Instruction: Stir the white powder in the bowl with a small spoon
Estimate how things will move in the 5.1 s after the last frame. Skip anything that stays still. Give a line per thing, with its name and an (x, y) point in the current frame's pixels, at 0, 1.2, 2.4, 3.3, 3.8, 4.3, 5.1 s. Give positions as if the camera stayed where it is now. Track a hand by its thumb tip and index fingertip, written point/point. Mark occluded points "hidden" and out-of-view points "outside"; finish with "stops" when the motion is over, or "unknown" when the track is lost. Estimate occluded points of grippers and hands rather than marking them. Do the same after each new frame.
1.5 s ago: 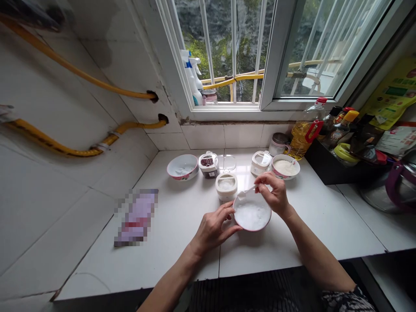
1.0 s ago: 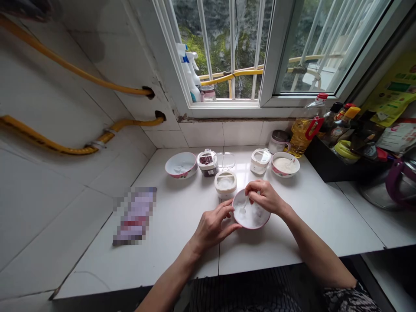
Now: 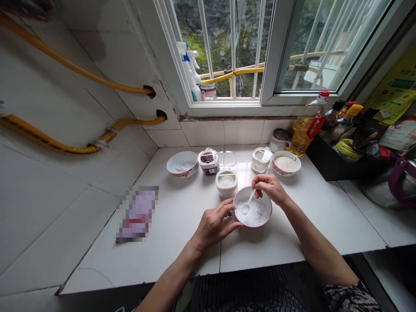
small white plastic spoon: (250, 200) (234, 177) (250, 195) (250, 199) (248, 189) (236, 178) (248, 197)
right hand: (256, 187)/(253, 189) (247, 178)/(242, 179) (258, 184)/(254, 187) (255, 188)/(252, 192) (257, 179)/(255, 180) (248, 181)/(241, 184) (254, 188)/(251, 192)

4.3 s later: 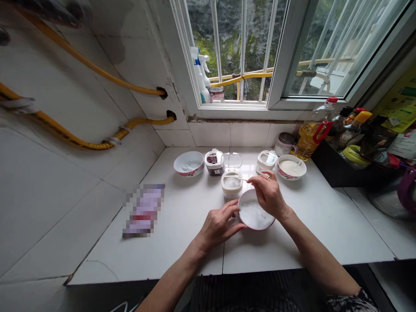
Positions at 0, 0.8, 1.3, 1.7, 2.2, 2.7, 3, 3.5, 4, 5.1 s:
small white plastic spoon: (242, 179) (253, 200) (250, 205) (255, 200) (256, 200) (256, 199) (256, 198) (255, 196) (242, 180) (255, 198)
right hand: (254, 184)/(247, 186) (260, 191)/(256, 194) (256, 196)/(252, 200) (260, 190)/(257, 193) (261, 190)/(258, 193) (262, 189)/(258, 191) (262, 188)/(259, 191) (262, 185)/(260, 186) (256, 183)/(250, 185) (262, 188)/(258, 190)

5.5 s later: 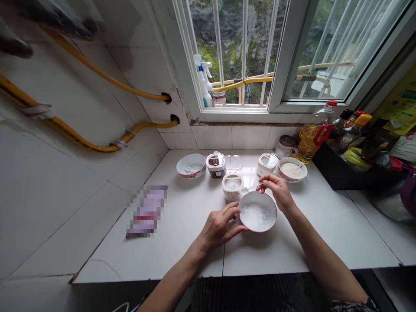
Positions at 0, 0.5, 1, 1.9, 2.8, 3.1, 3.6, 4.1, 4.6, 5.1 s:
small white plastic spoon: (252, 189) (250, 183) (253, 208) (254, 204) (251, 205) (256, 201) (244, 179) (254, 201) (254, 200) (255, 197)
right hand: (261, 180)/(260, 182) (264, 183)/(259, 184) (257, 199)/(254, 205) (260, 195)/(256, 199) (257, 196)/(254, 202) (261, 191)/(259, 193) (257, 182)/(253, 181) (259, 194)/(255, 198) (261, 189)/(259, 192) (263, 188)/(260, 190)

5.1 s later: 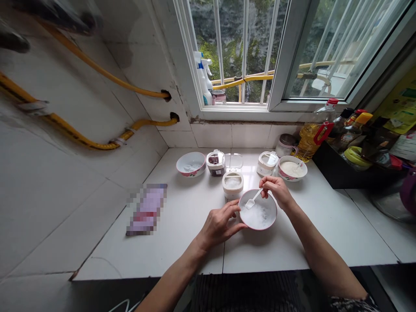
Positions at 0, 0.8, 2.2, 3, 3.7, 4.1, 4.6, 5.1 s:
small white plastic spoon: (255, 196) (240, 181) (255, 196) (250, 184) (255, 203) (256, 198) (246, 178) (254, 194)
right hand: (263, 186)/(260, 188) (253, 184)/(247, 186) (263, 187)/(260, 188) (263, 182)/(258, 183) (260, 193)/(257, 196) (263, 188)/(260, 190) (258, 178)/(254, 179) (262, 188)/(258, 193)

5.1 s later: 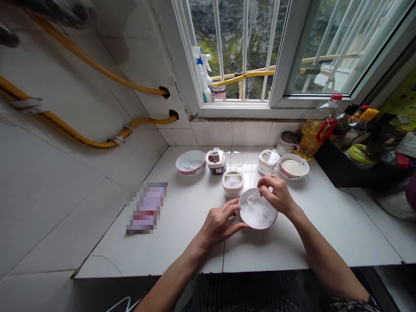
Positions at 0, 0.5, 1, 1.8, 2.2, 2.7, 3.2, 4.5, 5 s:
small white plastic spoon: (255, 193) (249, 200) (255, 197) (241, 179) (255, 195) (250, 200) (249, 202) (245, 177) (252, 206)
right hand: (262, 187)/(258, 192) (257, 192)/(253, 197) (263, 187)/(260, 189) (253, 183)/(246, 184) (261, 187)/(257, 192) (258, 191)/(254, 194) (257, 194)/(253, 199) (258, 181)/(251, 182) (255, 195)/(252, 202)

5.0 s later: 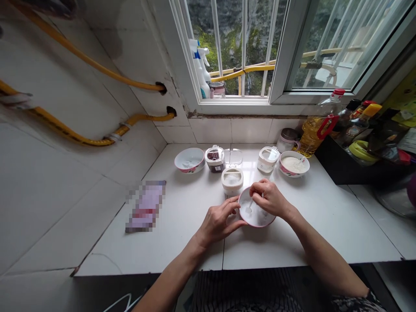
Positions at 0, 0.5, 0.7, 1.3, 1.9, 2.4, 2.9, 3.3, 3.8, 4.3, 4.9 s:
small white plastic spoon: (252, 204) (255, 197) (255, 196) (248, 174) (256, 192) (257, 201) (254, 200) (256, 198) (257, 195) (246, 173) (252, 197)
right hand: (255, 193)/(252, 199) (262, 187)/(258, 189) (262, 185)/(259, 188) (260, 171)/(259, 172) (265, 181)/(261, 186) (261, 190)/(258, 195) (259, 190)/(256, 196) (262, 187)/(258, 190) (263, 185)/(260, 188) (258, 172)/(254, 172) (260, 189)/(255, 194)

